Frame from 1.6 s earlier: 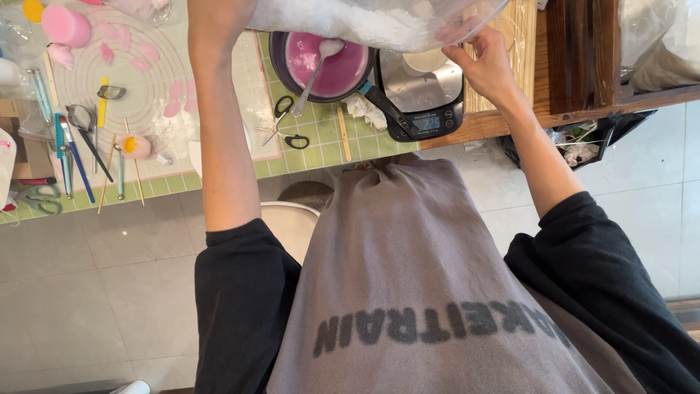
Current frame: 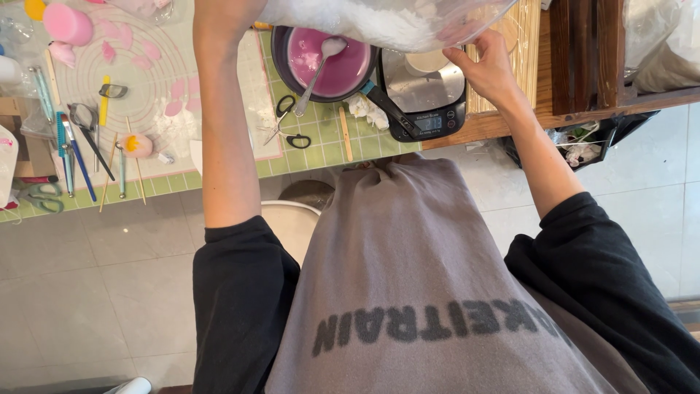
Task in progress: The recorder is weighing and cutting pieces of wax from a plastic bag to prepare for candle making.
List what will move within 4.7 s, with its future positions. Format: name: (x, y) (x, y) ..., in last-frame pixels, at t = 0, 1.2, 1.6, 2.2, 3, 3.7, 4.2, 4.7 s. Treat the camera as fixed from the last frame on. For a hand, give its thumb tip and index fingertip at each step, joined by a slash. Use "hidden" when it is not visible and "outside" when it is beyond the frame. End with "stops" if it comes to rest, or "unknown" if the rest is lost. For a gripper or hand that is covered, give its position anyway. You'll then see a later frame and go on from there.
large zip bag of white wax granules: (377, 20) (374, 23) (374, 22) (341, 24) (321, 38) (355, 17) (369, 17) (370, 16)
right hand: (445, 52)/(442, 40) (442, 56)/(439, 43) (442, 55)/(439, 43) (441, 40)/(439, 25) (437, 12)/(439, 11) (452, 41)/(447, 14) (452, 48)/(447, 26) (454, 43)/(449, 21)

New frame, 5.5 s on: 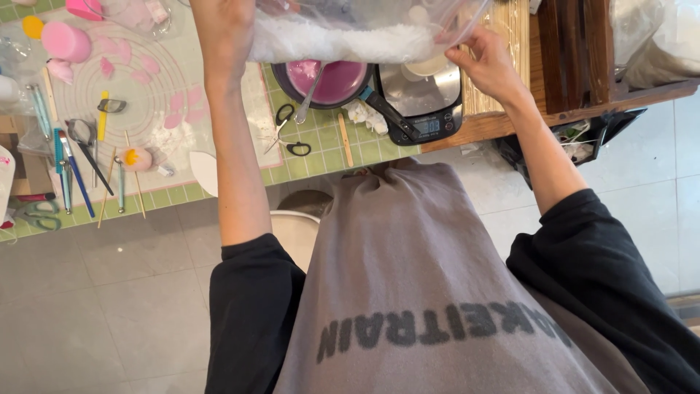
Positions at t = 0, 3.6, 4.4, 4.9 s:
large zip bag of white wax granules: (355, 30) outside outside outside
left hand: outside/(244, 11) outside outside outside
right hand: (447, 49)/(439, 31) outside outside outside

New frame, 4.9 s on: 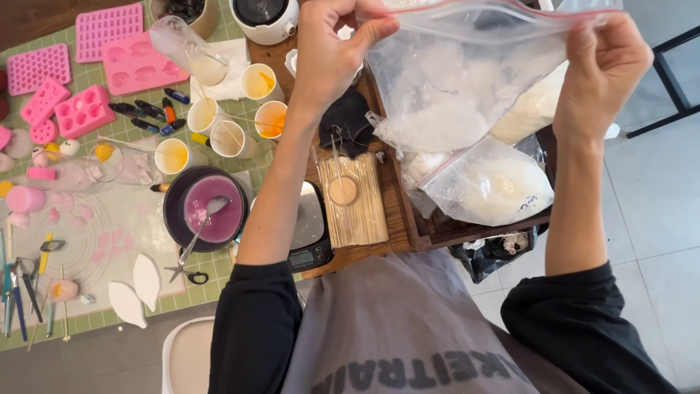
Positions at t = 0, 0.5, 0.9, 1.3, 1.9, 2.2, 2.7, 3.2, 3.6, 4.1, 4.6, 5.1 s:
large zip bag of white wax granules: (459, 77) (470, 74) (471, 81) (472, 89) (471, 95) (470, 95) (476, 98) (475, 101) (471, 104) stops
right hand: (574, 31)/(563, 24) (600, 23)/(592, 8) (584, 40)/(578, 43) (565, 48)/(562, 45) (544, 52)/(545, 49) (536, 53)/(537, 50) (530, 55)/(534, 51) (521, 59)/(526, 59) (505, 64)/(510, 61) (501, 67)/(504, 63) (513, 65)/(514, 61) (502, 76)/(502, 73)

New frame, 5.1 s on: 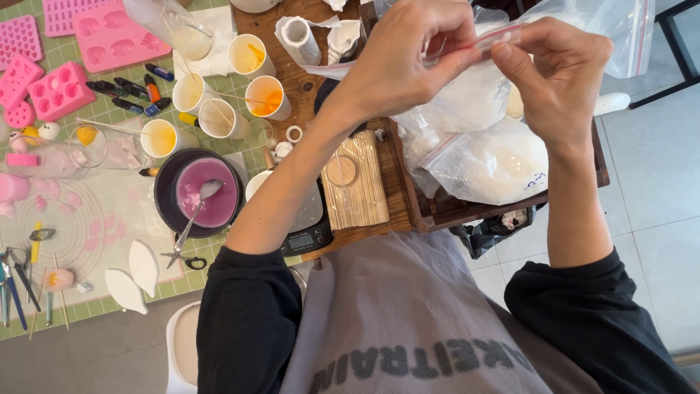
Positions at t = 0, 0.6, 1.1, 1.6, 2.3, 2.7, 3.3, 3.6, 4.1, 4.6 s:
large zip bag of white wax granules: (468, 85) (474, 69) (521, 61) (525, 80) (429, 66) (429, 66) hidden hidden hidden hidden
small thin plastic bag of white wax chunks: hidden hidden hidden hidden hidden (378, 161) (253, 281) (207, 329) (216, 309) (211, 268)
left hand: (484, 57)/(455, 55) (462, 43)/(449, 38) (510, 15)/(507, 24) (500, 33)/(492, 47) (423, 102)/(434, 107) (459, 168)/(463, 145) (261, 311)/(248, 286) (203, 326)/(200, 324) (198, 300)/(196, 302) (201, 271)/(187, 262)
right hand: (501, 45)/(501, 41) (552, 26)/(545, 29) outside/(631, 8) unknown

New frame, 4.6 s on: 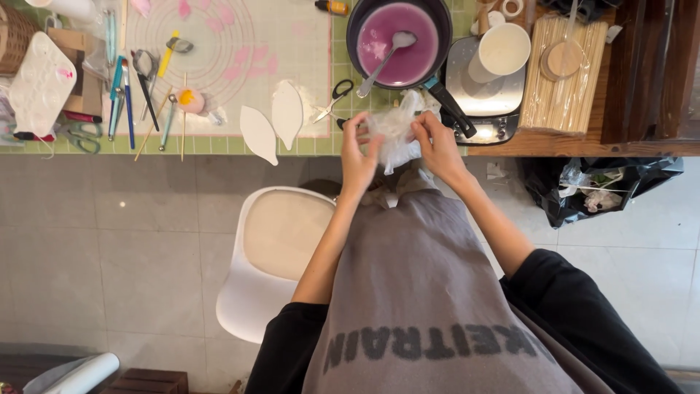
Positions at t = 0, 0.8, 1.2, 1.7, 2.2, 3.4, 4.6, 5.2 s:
small thin plastic bag of white wax chunks: (394, 134) (396, 141) (394, 141) (396, 127) (389, 130) (397, 142) (309, 178) (371, 124)
dark saucepan of purple wax with spoon: (399, 39) (399, 39) (399, 39) (399, 39) (399, 39) (399, 39) (400, 33) outside
left hand: (380, 133)/(366, 118) (367, 143)/(369, 134) (380, 148)/(381, 143) (342, 138)/(335, 126) (396, 158)/(362, 126) (384, 175)/(346, 123) (328, 194)/(333, 175) (360, 150)/(360, 130)
right hand: (415, 124)/(416, 128) (444, 134)/(430, 120) (413, 147)/(425, 140) (455, 125)/(462, 117) (419, 149)/(421, 125) (424, 148)/(400, 139) (442, 112)/(450, 128) outside

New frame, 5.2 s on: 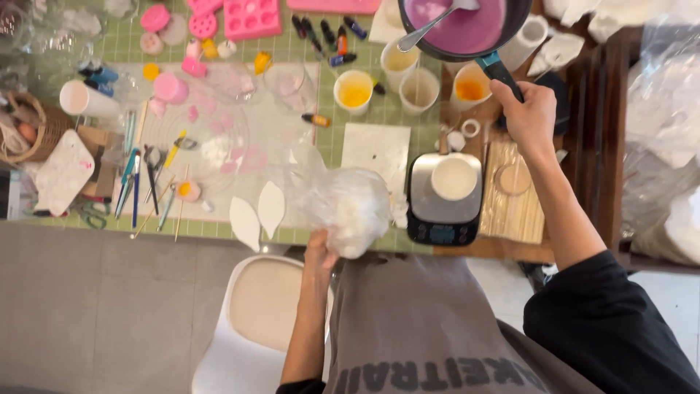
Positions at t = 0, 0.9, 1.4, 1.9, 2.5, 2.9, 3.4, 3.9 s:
small thin plastic bag of white wax chunks: (345, 208) (373, 157) (373, 160) (373, 153) (370, 151) (328, 168) (284, 159) (286, 160)
dark saucepan of purple wax with spoon: (462, 17) outside outside outside outside hidden hidden hidden
left hand: (330, 232)/(336, 211) (364, 174)/(368, 158) (362, 173)/(367, 161) (361, 165)/(366, 157) (361, 166)/(359, 150) (314, 194)/(317, 179) (283, 178)/(292, 165) (274, 176)/(278, 162)
right hand: (495, 84)/(498, 104) outside/(551, 7) outside outside outside unknown

